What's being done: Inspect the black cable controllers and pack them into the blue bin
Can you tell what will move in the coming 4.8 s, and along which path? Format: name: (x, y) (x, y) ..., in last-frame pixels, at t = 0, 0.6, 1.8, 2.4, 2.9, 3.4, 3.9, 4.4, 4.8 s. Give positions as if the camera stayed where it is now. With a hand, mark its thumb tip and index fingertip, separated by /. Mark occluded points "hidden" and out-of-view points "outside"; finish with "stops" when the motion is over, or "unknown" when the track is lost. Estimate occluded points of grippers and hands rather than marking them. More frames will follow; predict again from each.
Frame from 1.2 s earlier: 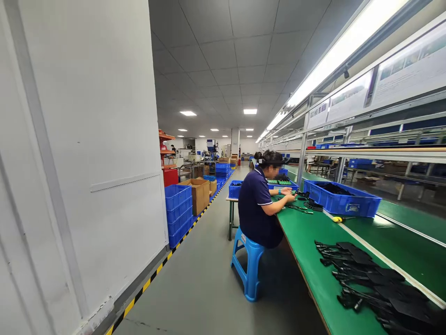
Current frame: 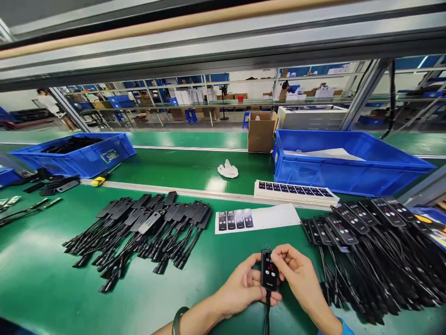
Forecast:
black cable controller: (269, 270) (270, 271) (270, 271) (263, 263) (275, 238) (369, 212) hidden hidden hidden
black cable controller: (205, 217) (205, 217) (205, 217) (205, 217) (205, 217) (205, 217) (205, 217) (202, 213) (223, 221)
black button-panel sticker: (248, 219) (248, 219) (248, 219) (248, 219) (248, 219) (248, 219) (249, 221) (275, 229) (270, 251)
left hand: (278, 297)/(273, 261) (278, 294)/(273, 262) (277, 286)/(273, 264) (263, 257)/(266, 255) (255, 249)/(259, 235) (240, 246)/(242, 230) (242, 251)/(241, 232) (203, 223)/(200, 215) (222, 226)/(219, 217)
right hand: (271, 254)/(272, 258) (272, 254)/(274, 260) (272, 253)/(276, 241) (268, 261)/(260, 241) (282, 252)/(275, 228) (368, 216)/(358, 205) (253, 212)/(249, 212) (286, 228)/(286, 227) (282, 249)/(281, 248)

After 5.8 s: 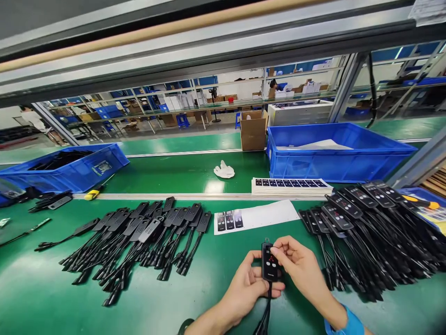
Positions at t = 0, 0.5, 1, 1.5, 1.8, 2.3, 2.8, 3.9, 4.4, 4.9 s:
black cable controller: (269, 262) (271, 263) (272, 264) (264, 260) (262, 260) (265, 238) (350, 203) hidden hidden hidden
black cable controller: (204, 221) (204, 221) (204, 221) (204, 221) (204, 221) (204, 221) (204, 221) (204, 221) (234, 227) (258, 258)
black button-panel sticker: (270, 263) (273, 264) (273, 264) (264, 260) (263, 261) (266, 239) hidden hidden hidden hidden
black button-panel sticker: (238, 220) (238, 220) (238, 220) (238, 220) (238, 220) (238, 220) (238, 220) (271, 239) (271, 244) (274, 256)
left hand: (278, 285)/(269, 260) (278, 277)/(269, 262) (280, 279)/(269, 264) (259, 258)/(261, 260) (263, 255)/(260, 258) (251, 247)/(263, 246) (255, 260)/(260, 251) (202, 230)/(201, 222) (233, 234)/(231, 224) (270, 273)/(267, 257)
right hand: (272, 248)/(274, 252) (271, 248)/(274, 253) (271, 248)/(275, 253) (259, 274)/(259, 239) (268, 259)/(260, 238) (273, 252)/(267, 235) (346, 205)/(339, 197) (283, 232)/(281, 237) (280, 241)/(281, 242) (279, 243)/(282, 248)

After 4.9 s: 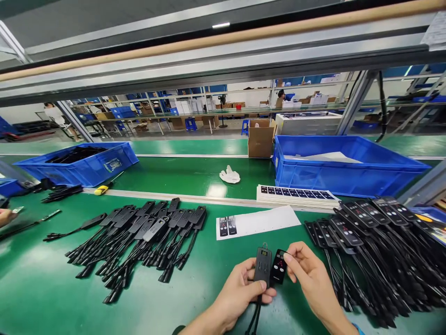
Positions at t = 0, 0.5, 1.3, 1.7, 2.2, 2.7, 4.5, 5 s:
black cable controller: (263, 267) (272, 273) (273, 275) (270, 273) (263, 267) (280, 241) hidden hidden
black cable controller: (200, 218) (200, 218) (200, 218) (200, 218) (200, 218) (200, 218) (205, 216) (260, 264)
black button-panel sticker: (279, 266) (273, 274) (275, 276) (270, 273) (263, 267) (280, 241) hidden hidden
black button-panel sticker: (232, 225) (232, 225) (232, 225) (232, 225) (232, 225) (232, 225) hidden (277, 263)
left hand: (275, 284)/(272, 267) (281, 295)/(274, 267) (280, 293)/(275, 268) (273, 288)/(271, 270) (264, 264)/(263, 263) (256, 261)/(262, 246) (201, 227)/(203, 212) (266, 274)/(261, 257)
right hand: (285, 253)/(288, 259) (276, 259)/(280, 264) (273, 259)/(280, 265) (269, 261)/(272, 245) (267, 265)/(260, 245) (286, 253)/(277, 230) unknown

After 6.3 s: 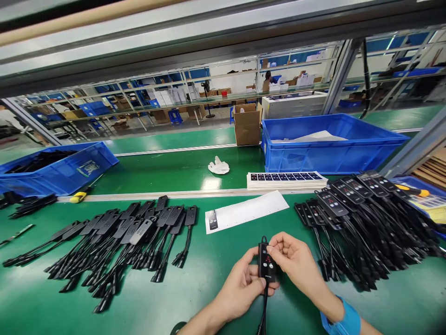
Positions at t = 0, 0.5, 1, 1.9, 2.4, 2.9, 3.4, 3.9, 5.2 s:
black cable controller: (266, 262) (263, 260) (258, 260) (276, 223) hidden hidden hidden hidden hidden
black cable controller: (191, 216) (191, 216) (191, 216) (191, 216) (191, 216) (191, 216) (202, 212) (253, 250) (265, 259)
black button-panel sticker: (268, 263) (263, 259) (257, 258) hidden hidden hidden hidden hidden hidden
black button-panel sticker: (213, 220) (213, 220) (213, 220) (213, 220) (213, 220) (217, 222) (262, 242) (266, 245) (266, 259)
left hand: (273, 278)/(267, 254) (261, 263)/(263, 253) (261, 254)/(261, 249) (255, 251)/(257, 233) (254, 252)/(246, 222) (229, 232)/(226, 213) (199, 223)/(195, 207) (262, 269)/(258, 250) (272, 276)/(267, 257)
right hand: (266, 247)/(270, 251) (262, 255)/(260, 238) (261, 254)/(253, 235) (288, 237)/(269, 223) (225, 214)/(220, 214) (223, 216)/(225, 221) (274, 241)/(274, 240) (274, 237)/(276, 243) (265, 244)/(273, 250)

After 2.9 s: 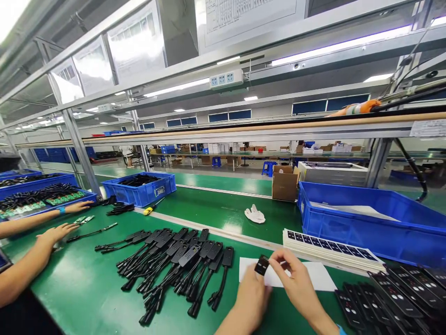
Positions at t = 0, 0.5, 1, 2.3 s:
black cable controller: (228, 257) (239, 254) (295, 319) (310, 334)
black button-panel sticker: (262, 265) (306, 308) (312, 314) (312, 334)
left hand: (265, 287)/(263, 263) (238, 264)/(236, 247) outside/(301, 319) outside/(312, 332)
right hand: (270, 259)/(270, 266) (321, 306)/(320, 310) (322, 303)/(324, 315) (311, 308)/(321, 324)

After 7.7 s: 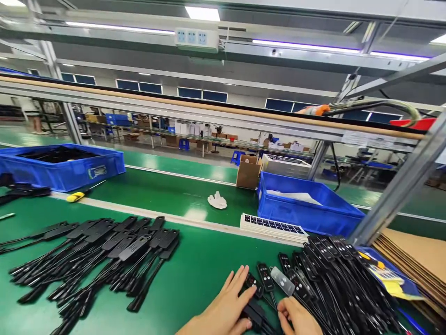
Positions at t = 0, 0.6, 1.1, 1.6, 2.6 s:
bunch of black cable controllers: (252, 302) (256, 301) (259, 305) (259, 311) (263, 296)
left hand: (249, 333)/(258, 286) (250, 313)/(261, 282) (252, 330)/(263, 276) outside/(267, 284) (242, 295)/(243, 250)

